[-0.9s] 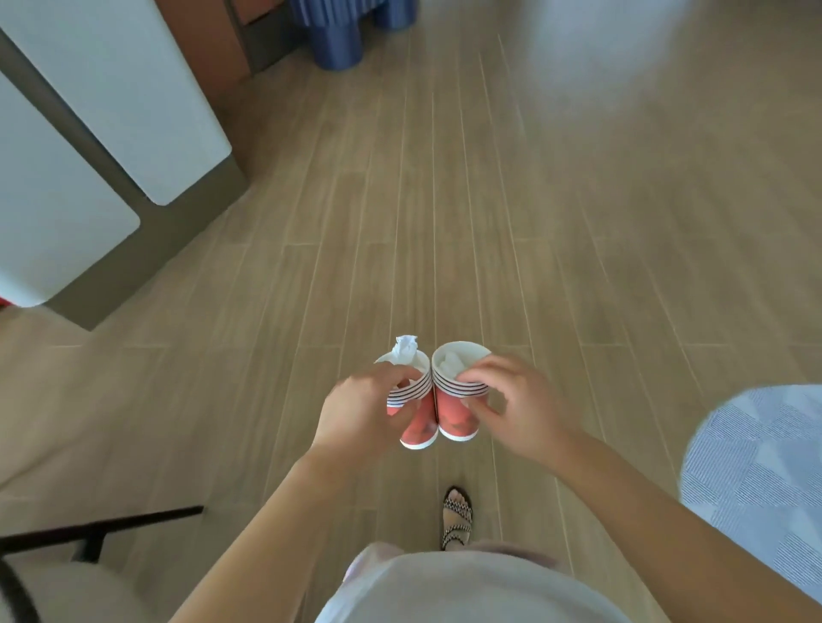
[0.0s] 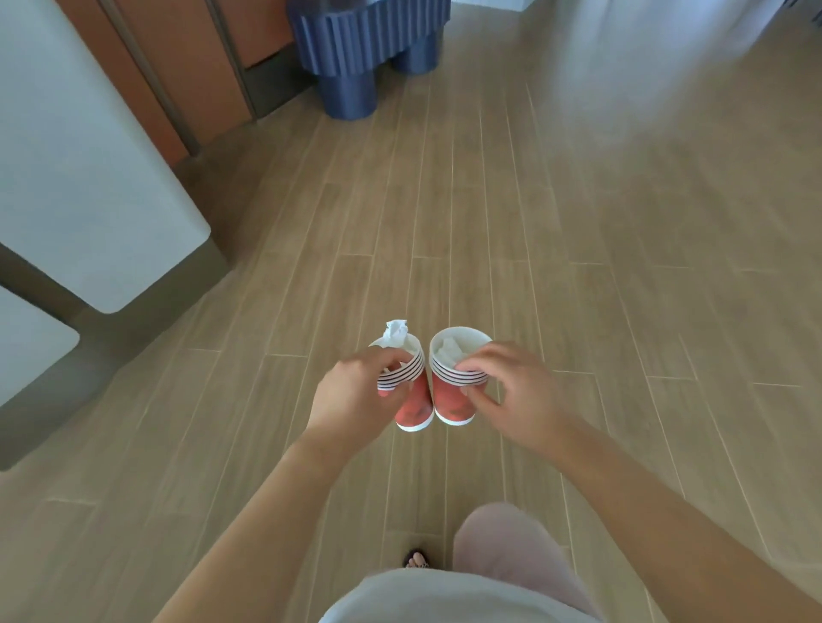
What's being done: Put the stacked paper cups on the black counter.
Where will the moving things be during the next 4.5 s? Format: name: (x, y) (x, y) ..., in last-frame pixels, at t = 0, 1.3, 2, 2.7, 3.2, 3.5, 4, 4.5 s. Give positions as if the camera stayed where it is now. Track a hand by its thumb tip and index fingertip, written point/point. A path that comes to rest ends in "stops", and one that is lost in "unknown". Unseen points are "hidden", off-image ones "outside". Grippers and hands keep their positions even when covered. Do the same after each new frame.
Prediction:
stack of red paper cups with tissue: (406, 380) (392, 44) outside outside outside outside outside outside
stack of red paper cups with tissue: (457, 375) (426, 39) outside outside outside outside outside outside
left hand: (405, 385)/(413, 365) (393, 48)/(394, 40) outside outside outside outside outside outside
right hand: (470, 387)/(459, 370) (431, 44)/(428, 36) outside outside outside outside outside outside

